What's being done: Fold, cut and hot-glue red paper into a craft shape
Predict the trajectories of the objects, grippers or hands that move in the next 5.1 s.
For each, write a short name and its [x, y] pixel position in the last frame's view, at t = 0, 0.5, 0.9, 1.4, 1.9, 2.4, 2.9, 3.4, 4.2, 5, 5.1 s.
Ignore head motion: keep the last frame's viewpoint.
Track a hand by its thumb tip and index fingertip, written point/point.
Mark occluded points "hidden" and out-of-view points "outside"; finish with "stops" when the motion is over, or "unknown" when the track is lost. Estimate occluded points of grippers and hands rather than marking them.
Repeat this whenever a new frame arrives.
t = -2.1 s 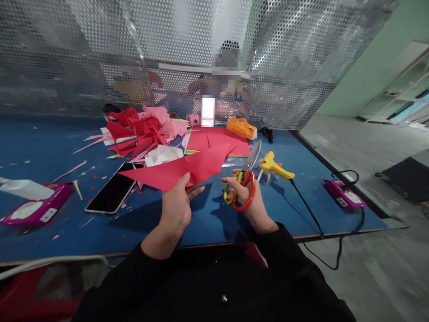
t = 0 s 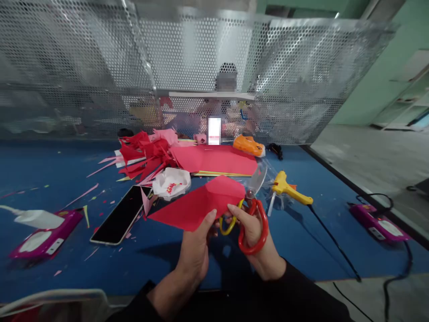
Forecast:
folded red paper: [202, 203] [220, 206] [211, 213] [198, 205] [208, 212] [214, 210] [203, 198] [214, 184] [208, 184] [190, 185] [192, 187]
scissors with red and yellow handles: [251, 207] [265, 200] [245, 198] [250, 217] [241, 198] [242, 198] [244, 194] [196, 266] [225, 254] [243, 207] [243, 212]
left hand: [218, 210]/[212, 209] [196, 206]/[188, 192] [218, 213]/[215, 211] [205, 202]/[205, 199] [216, 213]/[218, 204] [217, 213]/[217, 208] [208, 202]/[207, 200] [209, 197]/[210, 197] [210, 192]/[208, 196] [194, 191]/[192, 187] [196, 192]/[195, 188]
right hand: [229, 202]/[234, 200] [241, 203]/[247, 210] [225, 205]/[229, 201] [244, 232]/[236, 210] [226, 208]/[230, 199] [228, 203]/[234, 204] [234, 199]/[235, 190] [182, 295]/[186, 250] [213, 278]/[201, 236] [238, 219]/[232, 210] [237, 224]/[233, 220]

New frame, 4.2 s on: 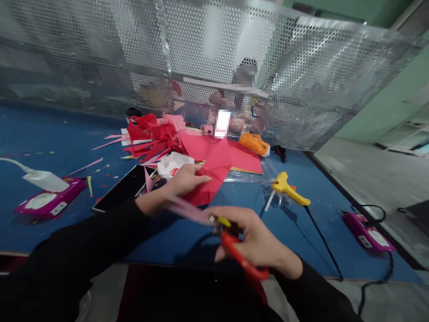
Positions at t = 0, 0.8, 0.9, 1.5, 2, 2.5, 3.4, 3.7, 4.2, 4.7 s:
folded red paper: [212, 172] [194, 170] [196, 171] [201, 187] stops
scissors with red and yellow handles: [225, 233] [244, 196] [243, 201] [238, 207] [237, 208] stops
left hand: [213, 180]/[210, 183] [198, 175]/[196, 172] [200, 177]/[199, 174] [206, 186]/[207, 181] [205, 187]/[207, 182] [206, 185]/[207, 182] [206, 186]/[208, 181] [205, 187]/[207, 182] stops
right hand: [211, 251]/[203, 215] [238, 206]/[232, 199] [236, 210]/[232, 207] [233, 217]/[230, 217] [231, 217]/[231, 219] [232, 225]/[225, 209] [233, 223]/[229, 213] [232, 220]/[230, 216] [229, 219]/[230, 219] [228, 217]/[230, 219]

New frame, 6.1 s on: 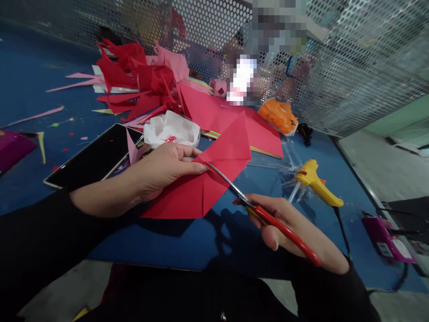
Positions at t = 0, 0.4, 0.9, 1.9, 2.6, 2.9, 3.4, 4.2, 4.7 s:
folded red paper: [206, 177] [207, 177] [206, 177] [206, 179] [197, 177] [197, 186] [195, 199] [209, 206] [206, 223]
scissors with red and yellow handles: [253, 207] [253, 207] [253, 207] [252, 208] [279, 221] [294, 183] [245, 141] [258, 149] [258, 149]
left hand: [211, 167]/[210, 163] [211, 168]/[210, 162] [210, 167]/[207, 158] [209, 169]/[209, 159] [207, 162]/[203, 150] [210, 182]/[209, 167] [210, 194]/[210, 181] [222, 197]/[219, 187] [207, 203]/[212, 197]
right hand: [263, 242]/[253, 225] [262, 233]/[247, 222] [256, 238]/[249, 223] [242, 231]/[245, 223] [304, 262]/[262, 225] [285, 191]/[266, 188] [244, 141]/[249, 134] [239, 204]/[229, 193] [229, 214]/[224, 208]

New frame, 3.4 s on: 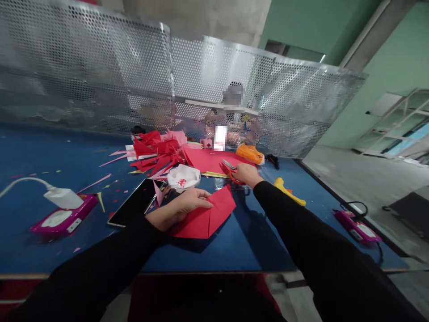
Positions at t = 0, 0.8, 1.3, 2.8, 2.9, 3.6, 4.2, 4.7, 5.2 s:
folded red paper: [208, 214] [217, 218] [218, 234] [222, 228] [223, 227] [224, 223] [222, 231] stops
scissors with red and yellow handles: [233, 174] [241, 177] stops
left hand: [216, 207]/[215, 201] [224, 210]/[221, 205] [215, 217]/[218, 214] [223, 220]/[221, 224] [224, 219]/[223, 220] [228, 236]/[226, 227] [224, 221]/[221, 223] [225, 222]/[227, 220] [229, 232]/[225, 229]
right hand: [232, 173]/[235, 169] [236, 213]/[228, 207] [233, 225]/[228, 222] [232, 216]/[236, 222] [232, 216]/[236, 222] [239, 217]/[240, 218] stops

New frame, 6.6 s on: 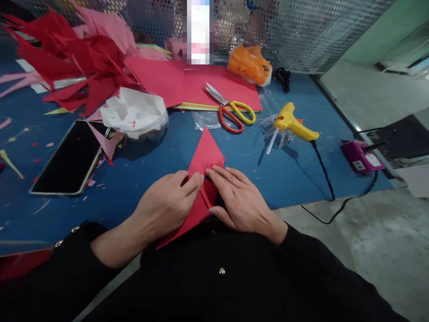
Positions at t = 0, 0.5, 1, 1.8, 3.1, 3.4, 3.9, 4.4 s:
right hand: [205, 211]/[207, 175] [202, 211]/[204, 177] [211, 205]/[214, 171] [220, 196]/[224, 169] [198, 210]/[202, 172] [195, 215]/[200, 176] [201, 207]/[209, 172] [202, 208]/[208, 170]

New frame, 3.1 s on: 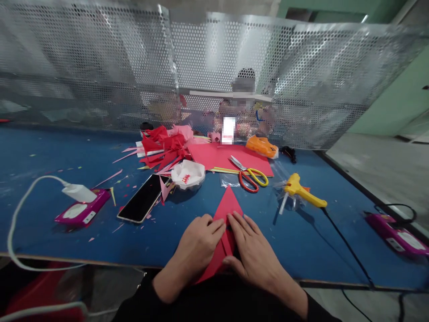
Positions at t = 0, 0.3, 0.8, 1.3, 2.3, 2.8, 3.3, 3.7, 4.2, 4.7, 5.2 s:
folded red paper: [224, 231] [224, 231] [224, 230] [225, 232] [225, 231] [225, 229] [227, 228] [222, 234] [224, 224] [222, 210] [235, 217]
left hand: [221, 241]/[225, 226] [221, 239]/[226, 225] [223, 241]/[226, 225] [221, 238]/[226, 225] [220, 238]/[226, 225] [220, 236]/[226, 224] [219, 233]/[227, 224] [208, 225]/[221, 220] [219, 227]/[226, 226] [232, 232]/[221, 208] [230, 223]/[231, 216]
right hand: [220, 258]/[227, 221] [218, 261]/[225, 223] [224, 254]/[233, 222] [226, 254]/[232, 219] [224, 255]/[231, 222] [227, 255]/[234, 220] [242, 239]/[244, 219] [239, 223]/[234, 221] [235, 220]/[235, 222] [240, 209]/[236, 206] [256, 227]/[249, 222]

